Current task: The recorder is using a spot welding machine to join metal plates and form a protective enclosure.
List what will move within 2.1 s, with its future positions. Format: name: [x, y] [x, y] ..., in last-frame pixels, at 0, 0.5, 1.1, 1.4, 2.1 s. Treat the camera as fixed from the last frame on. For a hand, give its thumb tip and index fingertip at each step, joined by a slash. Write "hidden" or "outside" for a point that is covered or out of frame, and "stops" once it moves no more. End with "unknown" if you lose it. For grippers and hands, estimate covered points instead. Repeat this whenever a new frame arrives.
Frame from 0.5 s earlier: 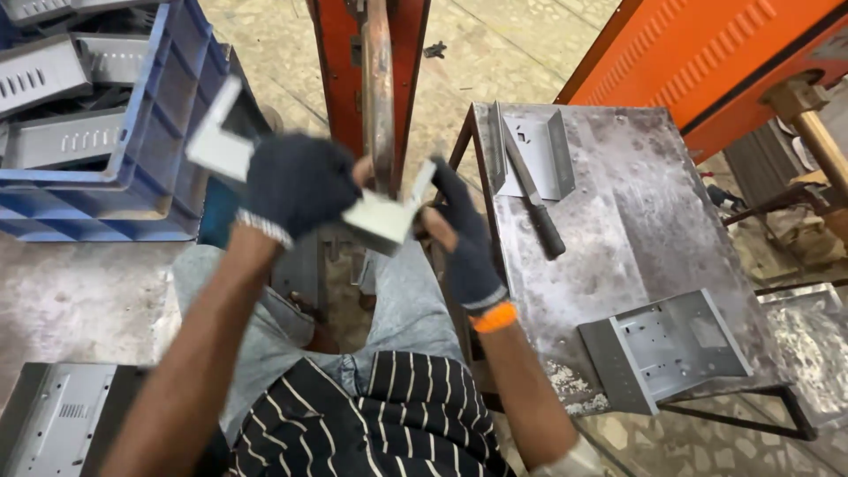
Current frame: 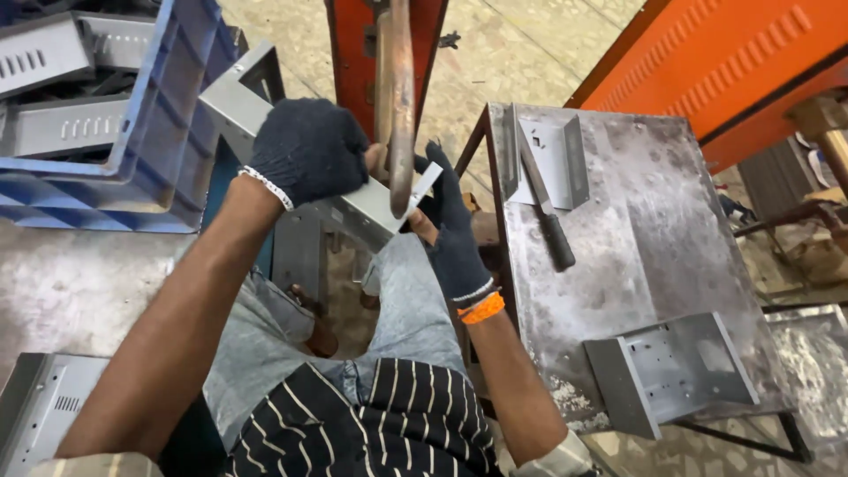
right hand: [413, 206]/[436, 145] [407, 212]/[434, 152] [404, 212]/[434, 149] [401, 213]/[433, 151] [445, 176]/[431, 141]

